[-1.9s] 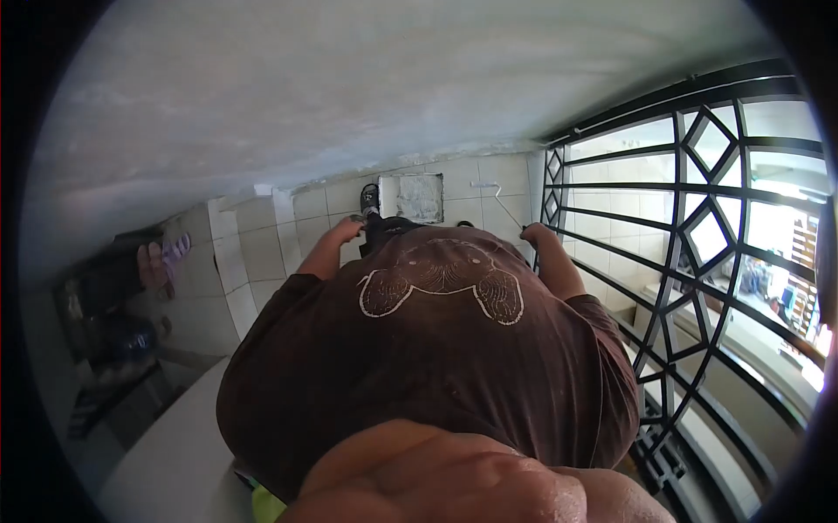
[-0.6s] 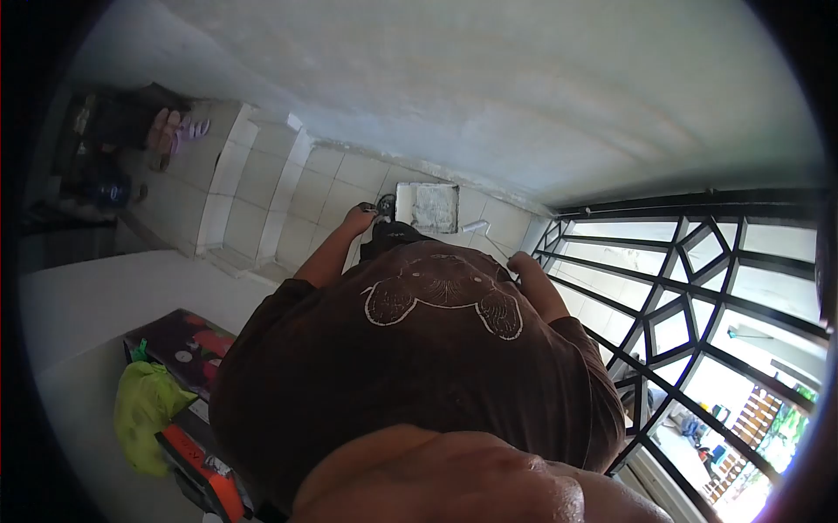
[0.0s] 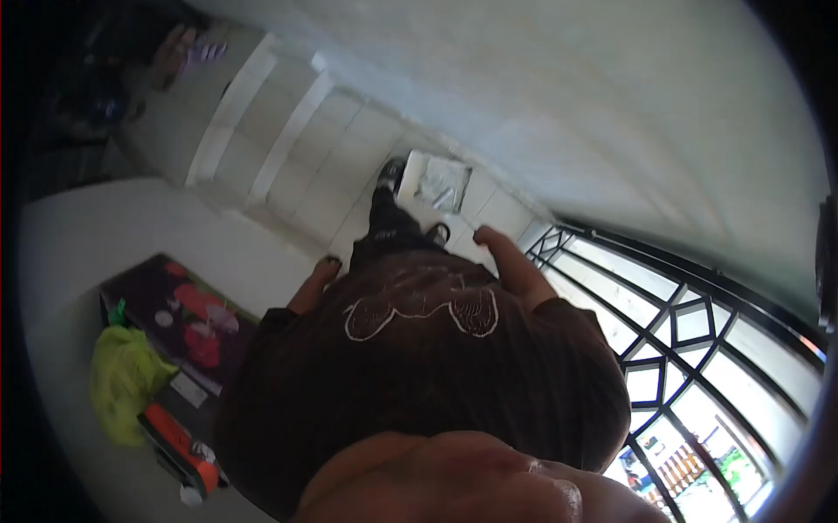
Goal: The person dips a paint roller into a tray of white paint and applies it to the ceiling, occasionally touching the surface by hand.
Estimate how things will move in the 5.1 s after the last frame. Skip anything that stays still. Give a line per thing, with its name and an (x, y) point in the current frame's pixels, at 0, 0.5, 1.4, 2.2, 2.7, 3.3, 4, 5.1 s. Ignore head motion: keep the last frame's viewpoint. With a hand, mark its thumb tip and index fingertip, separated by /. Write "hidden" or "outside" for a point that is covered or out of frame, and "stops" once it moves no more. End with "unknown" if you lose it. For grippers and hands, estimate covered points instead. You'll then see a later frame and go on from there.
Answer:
long-handled paint roller: (453, 214) (434, 186) (430, 178) (425, 178) (430, 174) (450, 192) (431, 219) (557, 121)
left hand: (342, 266)/(338, 260) (334, 279)/(334, 278) (333, 302)/(329, 306) (332, 278)/(334, 281) (336, 292)/(336, 293) (330, 233)/(332, 229) (312, 169)/(313, 168) (312, 157)/(315, 149)
right hand: (479, 244)/(482, 244) (454, 214)/(455, 211) (453, 194)/(453, 194) (442, 192)/(443, 190) (455, 196)/(456, 194) (475, 228)/(476, 226) (429, 281)/(435, 283) (464, 187)/(472, 187)

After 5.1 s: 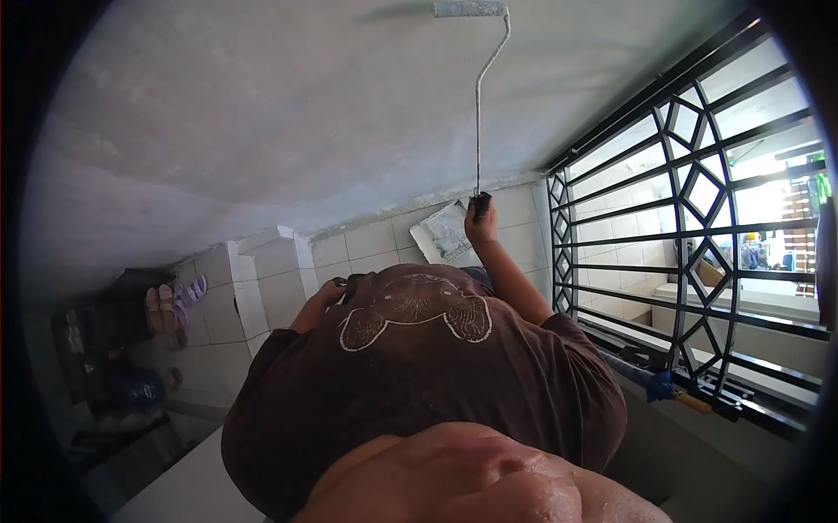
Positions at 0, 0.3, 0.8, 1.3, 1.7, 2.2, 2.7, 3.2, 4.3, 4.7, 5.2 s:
long-handled paint roller: (478, 105) (475, 120) (478, 149) (472, 88) (459, 146) (464, 135) (486, 121) (474, 164) (478, 180) (475, 110) (446, 98)
left hand: (351, 288)/(346, 282) (352, 302)/(347, 297) (357, 302)/(352, 296) (354, 276)/(352, 274) (347, 295)/(346, 290) (346, 294)/(344, 290) (352, 288)/(352, 284) (343, 290)/(344, 286) (346, 296)/(344, 292) (364, 284)/(361, 279) (341, 314)/(340, 310)
right hand: (472, 201)/(476, 197) (470, 207)/(475, 204) (477, 238)/(481, 235) (463, 179)/(470, 172) (456, 228)/(468, 217) (454, 221)/(464, 214) (476, 201)/(484, 196) (480, 245)/(487, 241) (488, 255)/(495, 253) (470, 216)/(475, 207) (443, 188)/(445, 181)

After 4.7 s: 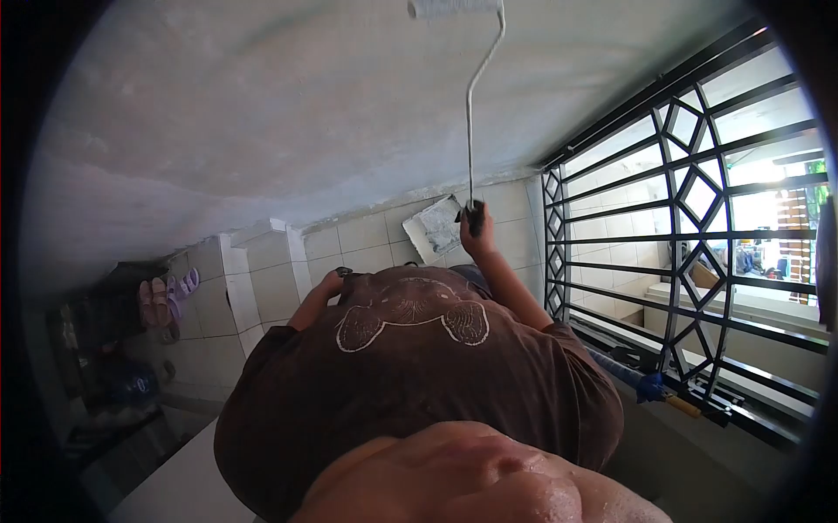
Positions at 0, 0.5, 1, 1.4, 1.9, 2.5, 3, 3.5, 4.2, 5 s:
long-handled paint roller: (470, 107) (442, 94) (444, 182) (477, 102) (471, 86) (461, 205) (470, 189) (504, 144) (486, 198) (553, 242)
left hand: (355, 280)/(353, 275) (333, 309)/(332, 305) (329, 306)/(329, 302) (346, 288)/(343, 284) (341, 291)/(337, 287) (333, 295)/(331, 292) (343, 293)/(339, 290) (351, 281)/(348, 279) (356, 289)/(353, 281) (457, 228)/(454, 225)
right hand: (463, 214)/(468, 205) (436, 185)/(439, 178) (454, 253)/(459, 251) (466, 202)/(466, 201) (455, 175)/(458, 173) (474, 251)/(479, 257) (484, 247)/(488, 252) (502, 232)/(499, 239) (500, 250)/(504, 253) (559, 266)/(560, 273)

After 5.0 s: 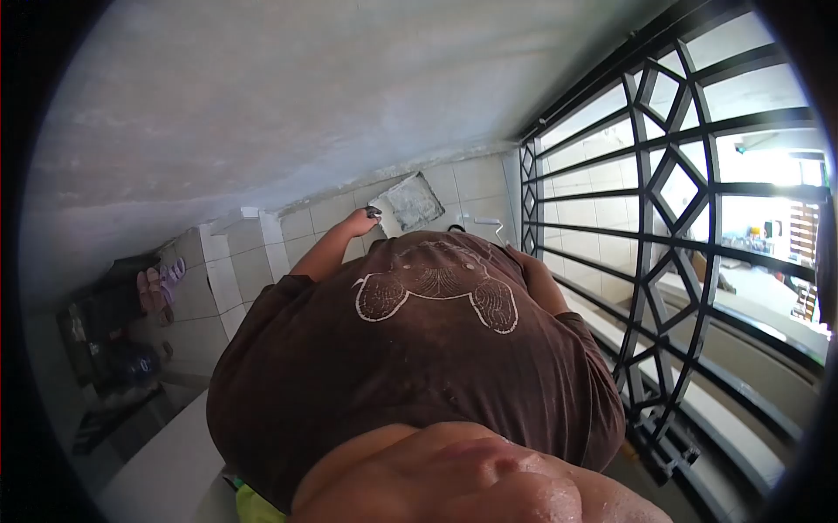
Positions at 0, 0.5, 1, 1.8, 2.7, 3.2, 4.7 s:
long-handled paint roller: (498, 231) (494, 189) (497, 183) hidden (451, 250) (458, 241) hidden
left hand: (379, 221)/(379, 216) (389, 248)/(385, 244) (383, 255)/(383, 252) outside (227, 495)/(219, 503) (332, 279)/(326, 257) (351, 262)/(345, 248)
right hand: (501, 259)/(507, 266) (515, 220)/(522, 219) (525, 221)/(527, 210) (530, 225)/(535, 223) (482, 284)/(489, 282) (471, 283)/(477, 282) (410, 256)/(415, 257)

